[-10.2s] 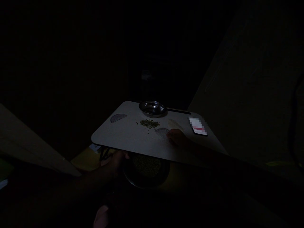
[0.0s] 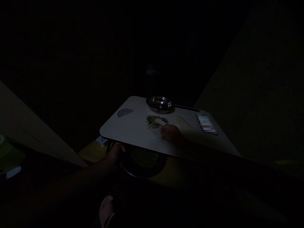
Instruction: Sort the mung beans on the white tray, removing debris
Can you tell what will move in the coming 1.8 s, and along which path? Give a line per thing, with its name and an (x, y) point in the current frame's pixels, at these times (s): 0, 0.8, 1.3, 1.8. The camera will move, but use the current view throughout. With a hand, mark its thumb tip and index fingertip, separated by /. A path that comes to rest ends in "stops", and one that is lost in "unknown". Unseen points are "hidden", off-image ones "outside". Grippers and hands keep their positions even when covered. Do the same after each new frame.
clear plastic protractor: (156, 131) (158, 125) stops
right hand: (160, 132)/(161, 136) (162, 128)/(161, 131) (160, 128)/(159, 131) (160, 127)/(159, 130)

